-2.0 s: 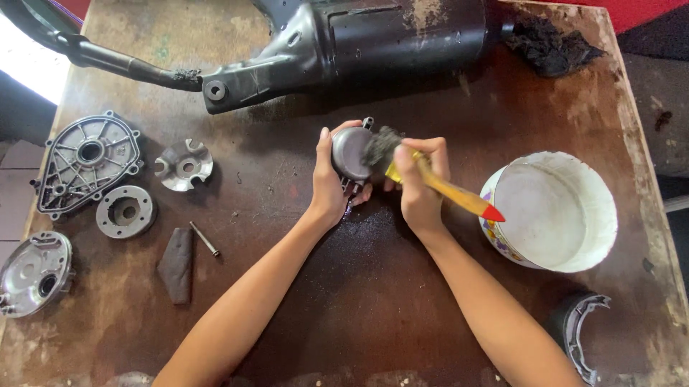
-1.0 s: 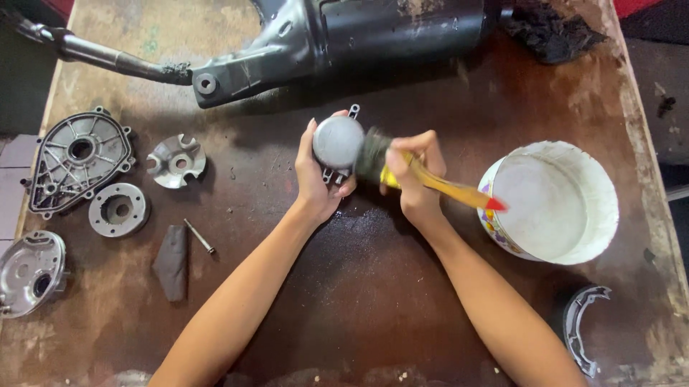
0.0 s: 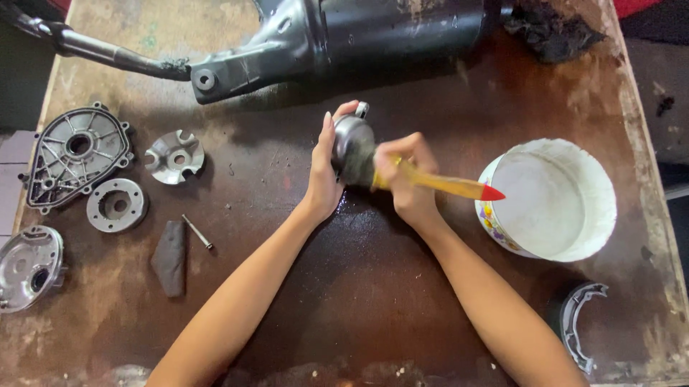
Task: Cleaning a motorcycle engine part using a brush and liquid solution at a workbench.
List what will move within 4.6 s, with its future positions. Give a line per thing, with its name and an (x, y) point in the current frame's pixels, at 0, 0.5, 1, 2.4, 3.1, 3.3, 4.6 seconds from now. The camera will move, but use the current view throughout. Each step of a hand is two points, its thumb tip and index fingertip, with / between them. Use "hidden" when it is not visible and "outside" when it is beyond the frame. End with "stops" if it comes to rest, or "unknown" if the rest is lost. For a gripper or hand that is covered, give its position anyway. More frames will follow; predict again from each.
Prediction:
left hand: (325, 120)/(356, 106) (330, 124)/(357, 106) (351, 131)/(364, 109) (327, 124)/(337, 113) (309, 119)/(331, 113) (309, 119)/(333, 116) (311, 118)/(350, 117)
right hand: (381, 161)/(386, 158) (385, 161)/(390, 159) (388, 161)/(393, 157) (380, 153)/(386, 148) (390, 149)/(397, 145) (387, 155)/(392, 152) (396, 146)/(400, 142)

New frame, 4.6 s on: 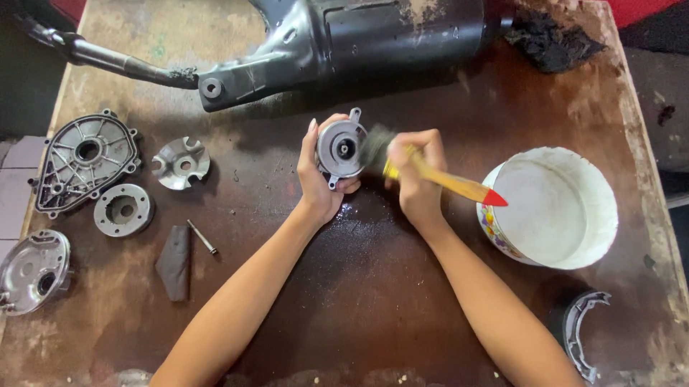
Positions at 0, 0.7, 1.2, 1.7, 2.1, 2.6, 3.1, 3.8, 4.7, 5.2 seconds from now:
round silver engine part with two mounting tabs: (342, 148) (351, 155) (351, 156) (353, 156) (352, 152) (349, 152) (351, 153) (346, 149) (365, 150) (349, 150)
yellow paintbrush with red tip: (433, 174) (421, 182) (410, 187) (413, 199) (432, 170) (425, 174) (424, 174) (425, 174) (600, 175) (420, 148)
left hand: (311, 122)/(350, 121) (327, 128)/(355, 125) (325, 130)/(353, 127) (327, 130)/(357, 129) (329, 128)/(359, 125) (328, 128)/(356, 124) (329, 130)/(359, 124) (323, 129)/(350, 118) (341, 129)/(370, 125) (321, 124)/(355, 117)
right hand: (395, 150)/(399, 146) (376, 165)/(380, 162) (362, 173)/(366, 170) (367, 171)/(378, 167) (396, 141)/(403, 138) (390, 146)/(396, 141) (388, 145)/(395, 140) (389, 144)/(394, 142) (546, 182)/(550, 186) (379, 128)/(381, 127)

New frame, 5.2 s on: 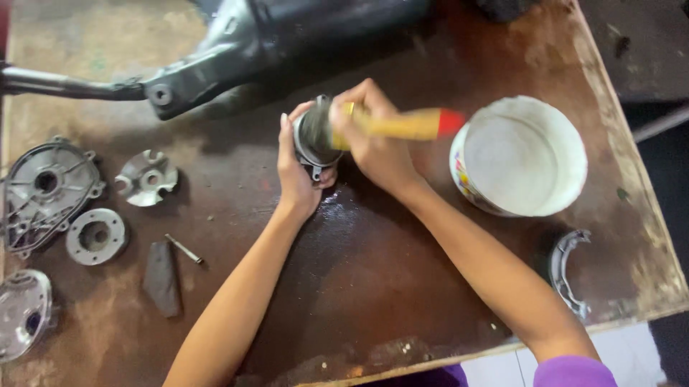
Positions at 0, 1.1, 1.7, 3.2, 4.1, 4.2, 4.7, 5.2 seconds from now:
yellow paintbrush with red tip: (383, 127) (401, 143) (394, 149) (388, 152) (396, 146) (394, 155) (390, 156) (399, 151)
left hand: (280, 118)/(315, 104) (271, 119)/(304, 103) (268, 117)/(300, 101) (290, 119)/(320, 109) (293, 119)/(322, 109) (284, 118)/(316, 108) (277, 118)/(309, 104) (276, 117)/(309, 104)
right hand: (337, 112)/(340, 111) (360, 124)/(363, 122) (345, 142)/(349, 143) (341, 145)/(343, 145) (359, 120)/(363, 116) (347, 145)/(352, 149) (345, 151)/(347, 153) (352, 140)/(356, 135)

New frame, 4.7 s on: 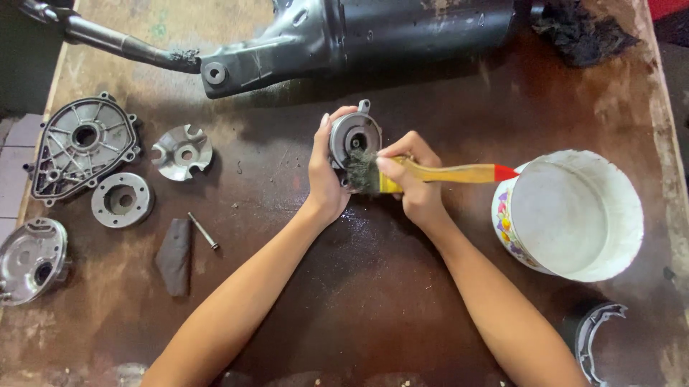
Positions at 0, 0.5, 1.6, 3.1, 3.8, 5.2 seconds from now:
yellow paintbrush with red tip: (432, 174) (443, 172) (436, 166) (441, 172) (447, 163) (440, 170)
right hand: (386, 161)/(388, 163) (397, 151)/(402, 147) (394, 146)/(395, 143) (402, 141)/(404, 140) (411, 133)/(413, 132) (395, 147)/(396, 146)

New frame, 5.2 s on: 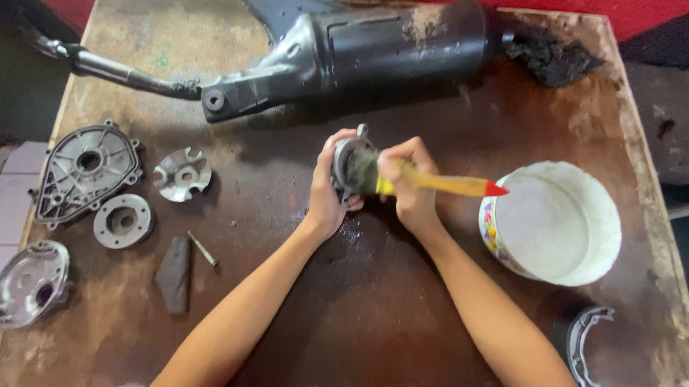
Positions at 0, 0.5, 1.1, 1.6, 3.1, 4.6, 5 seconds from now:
right hand: (385, 162)/(386, 161) (382, 163)/(383, 165) (392, 149)/(392, 148) (387, 151)/(385, 149) (387, 152)/(389, 151) (379, 170)/(381, 171) (394, 144)/(395, 140)

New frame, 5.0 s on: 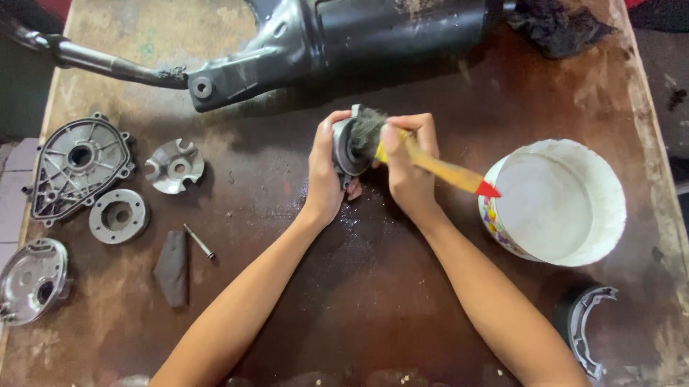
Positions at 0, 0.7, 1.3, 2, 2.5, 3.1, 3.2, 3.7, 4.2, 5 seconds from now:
yellow paintbrush with red tip: (424, 161) (431, 162) (426, 172) (428, 158) (422, 162) (421, 164) (430, 157) (427, 160) (424, 166) (408, 172)
left hand: (324, 127)/(351, 117) (323, 127)/(352, 121) (323, 127)/(353, 121) (322, 128)/(350, 121) (320, 127)/(346, 120) (314, 124)/(347, 117) (313, 125)/(347, 117) (306, 125)/(340, 114) (315, 128)/(350, 120) (315, 123)/(344, 116)
right hand: (388, 131)/(390, 127) (389, 139)/(390, 143) (392, 141)/(394, 138) (400, 124)/(399, 125) (392, 129)/(391, 129) (380, 147)/(382, 148) (395, 131)/(393, 131) (391, 133)/(391, 135) (387, 139)/(392, 133) (363, 157)/(366, 155)

